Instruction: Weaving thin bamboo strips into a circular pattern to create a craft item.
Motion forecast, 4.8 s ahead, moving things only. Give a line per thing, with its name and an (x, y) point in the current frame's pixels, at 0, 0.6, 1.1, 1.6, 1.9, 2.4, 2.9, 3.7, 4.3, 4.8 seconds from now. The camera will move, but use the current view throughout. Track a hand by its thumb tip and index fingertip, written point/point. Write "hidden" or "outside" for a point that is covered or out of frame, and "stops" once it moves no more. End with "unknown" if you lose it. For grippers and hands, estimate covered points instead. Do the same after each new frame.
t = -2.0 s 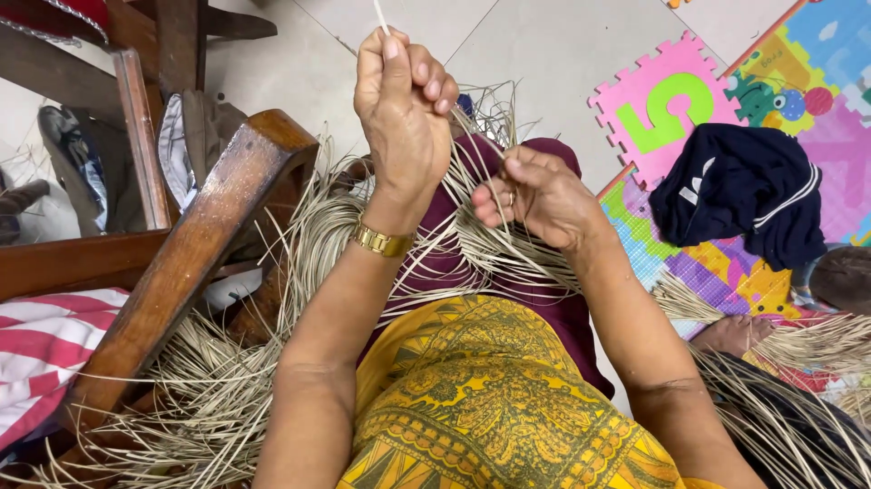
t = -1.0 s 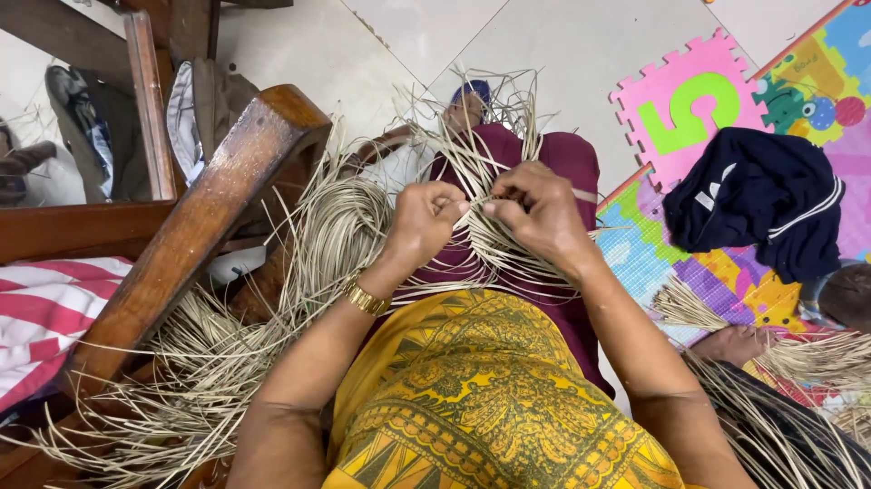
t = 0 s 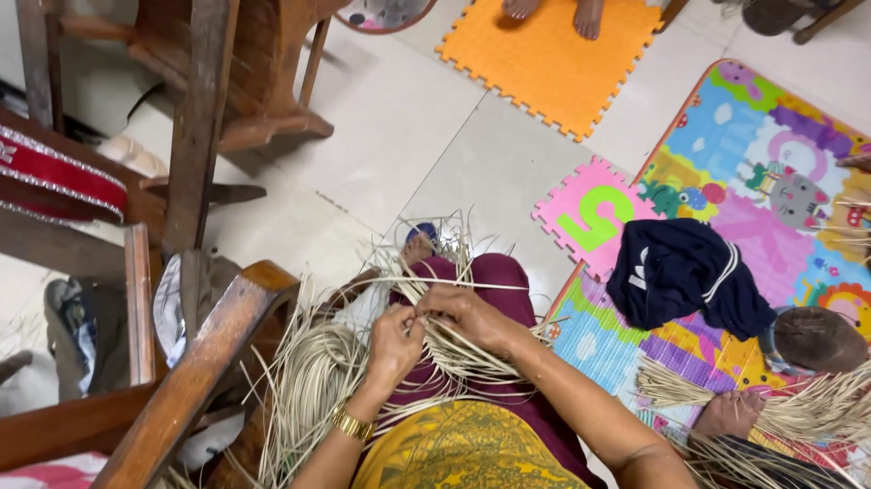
circular woven bamboo piece with radiating strips: (442, 342) (440, 339) (449, 348) (447, 340) (445, 341) (450, 332) (445, 342) (435, 335) (430, 314) (437, 315)
single long thin bamboo strip: (442, 283) (451, 336) (432, 328) (435, 312) (430, 307) (431, 358) (505, 391) (459, 469) (448, 439) (448, 435)
left hand: (421, 322)/(417, 330) (413, 330)/(421, 336) (419, 324)/(421, 317) (430, 315)/(433, 315) (430, 318)/(429, 320) (431, 318)/(427, 328) (426, 316)/(424, 333) (419, 326)/(423, 336) (399, 323)/(398, 348) (413, 306)/(413, 325)
right hand: (426, 317)/(416, 314) (429, 340)/(425, 331) (423, 321)/(413, 323) (460, 290)/(460, 289) (442, 321)/(449, 322) (461, 378)/(461, 388) (466, 338)/(465, 334) (437, 354)/(434, 322) (425, 342)/(418, 314) (429, 345)/(425, 320)

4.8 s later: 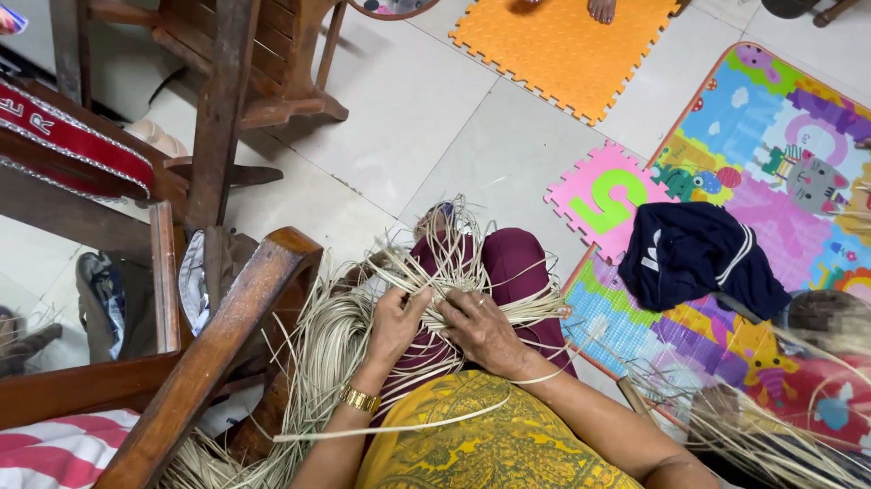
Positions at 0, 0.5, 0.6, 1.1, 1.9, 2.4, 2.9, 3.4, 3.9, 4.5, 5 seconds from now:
circular woven bamboo piece with radiating strips: (446, 299) (447, 297) (444, 301) (446, 296) (448, 298) (447, 299) (458, 279) (499, 298) (497, 284) (460, 276) (454, 283)
single long thin bamboo strip: (456, 418) (442, 371) (443, 374) (460, 429) (461, 433) (452, 391) (550, 395) (654, 412) hidden hidden hidden
left hand: (424, 292)/(424, 311) (389, 316)/(386, 315) (415, 305)/(405, 305) (425, 279)/(426, 281) (429, 289)/(418, 316) (438, 291)/(418, 312) (429, 280)/(421, 287) (481, 278)/(459, 301) (476, 268)/(451, 287) (450, 285)/(441, 279) (438, 289)/(420, 320)
right hand: (440, 330)/(435, 306) (443, 328)/(436, 301) (438, 330)/(437, 305) (440, 329)/(437, 304) (436, 327)/(433, 302) (439, 326)/(435, 309) (595, 321)/(576, 296) (842, 482)/outside outside (459, 296)/(469, 279) (445, 306)/(446, 301)

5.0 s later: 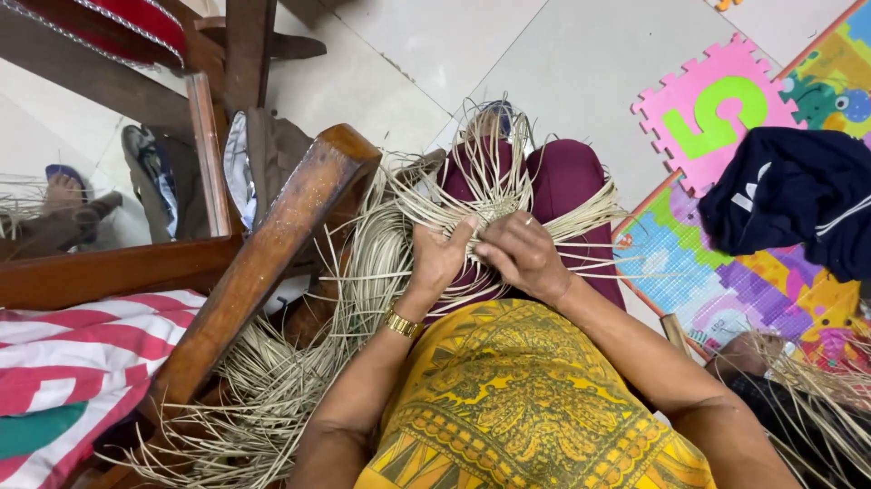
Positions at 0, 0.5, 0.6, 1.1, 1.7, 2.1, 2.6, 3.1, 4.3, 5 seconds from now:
left hand: (473, 223)/(452, 255) (460, 224)/(451, 224) (463, 227)/(458, 220) (476, 218)/(471, 225) (472, 219)/(472, 211) (478, 211)/(477, 211) (479, 219)/(475, 214) (331, 260)/(327, 262) (449, 226)/(454, 227) (455, 229)/(460, 228)
right hand: (481, 243)/(482, 237) (477, 232)/(474, 231) (480, 223)/(476, 219) (484, 219)/(479, 220) (364, 297)/(337, 296) (499, 197)/(500, 198) (494, 196)/(503, 202) (477, 200)/(504, 198) (468, 228)/(480, 225) (470, 297)/(462, 300)

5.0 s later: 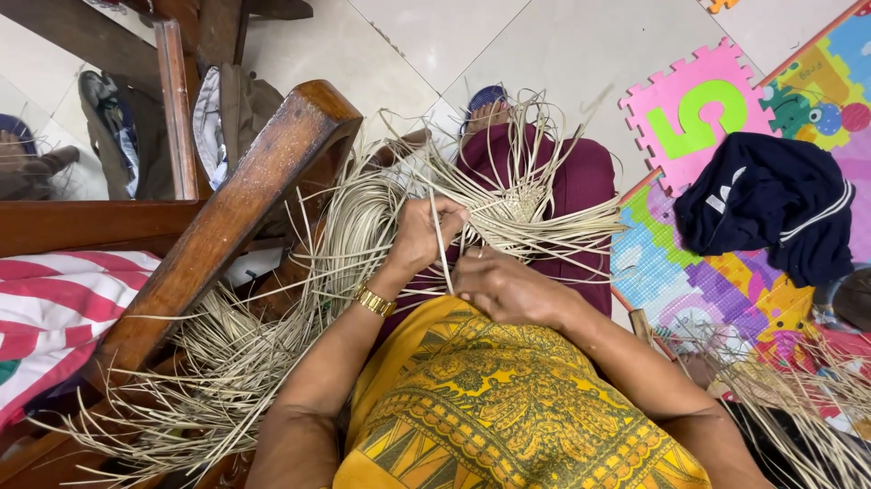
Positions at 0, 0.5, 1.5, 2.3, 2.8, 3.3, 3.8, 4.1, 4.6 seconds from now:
circular woven bamboo piece with radiating strips: (509, 209) (496, 214) (495, 211) (496, 222) (502, 209) (499, 210) (497, 211) stops
right hand: (470, 288)/(460, 290) (504, 226)/(498, 221) (488, 221)/(486, 229) (477, 205)/(471, 211) (471, 239)/(465, 239) (501, 231)/(492, 225) (499, 226)/(492, 222) (495, 229)/(498, 222) (513, 218)/(492, 218)

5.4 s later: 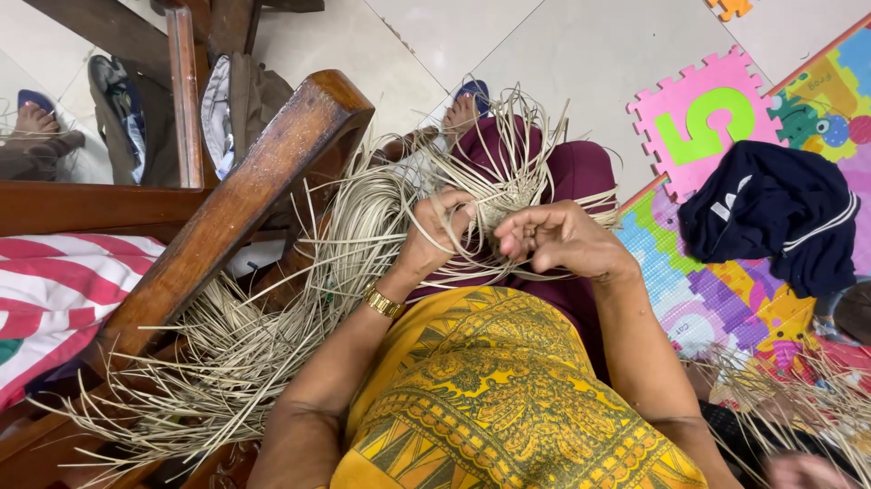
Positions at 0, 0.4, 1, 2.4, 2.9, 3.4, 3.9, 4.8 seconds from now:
right hand: (522, 251)/(503, 234) (477, 223)/(484, 215) (481, 221)/(481, 214) (481, 227)/(484, 220) (502, 219)/(496, 227) (481, 213)/(475, 212) (470, 224)/(463, 223) (483, 218)/(488, 219)

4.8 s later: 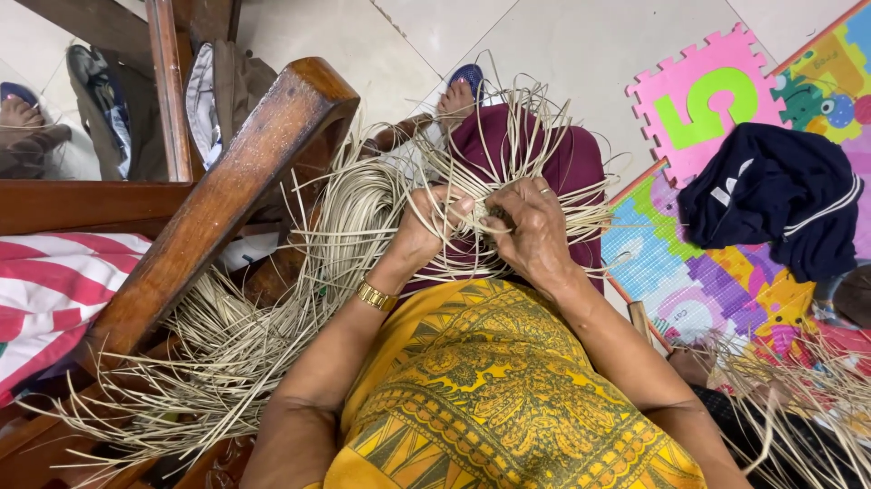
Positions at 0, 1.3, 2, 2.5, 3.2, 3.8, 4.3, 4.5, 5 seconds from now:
left hand: (471, 200)/(472, 203) (450, 206)/(469, 200) (463, 208)/(469, 209) (470, 204)/(473, 200) (463, 210)/(474, 206) (479, 216)/(482, 208) (478, 201)/(482, 202) (477, 208)/(484, 204) (475, 208)/(482, 212)
right hand: (484, 211)/(489, 211) (473, 190)/(469, 179) (493, 251)/(482, 253) (496, 207)/(496, 208) (495, 216)/(485, 218) (488, 198)/(481, 194) (479, 254)/(471, 249) (501, 219)/(498, 216) (512, 201)/(508, 206)

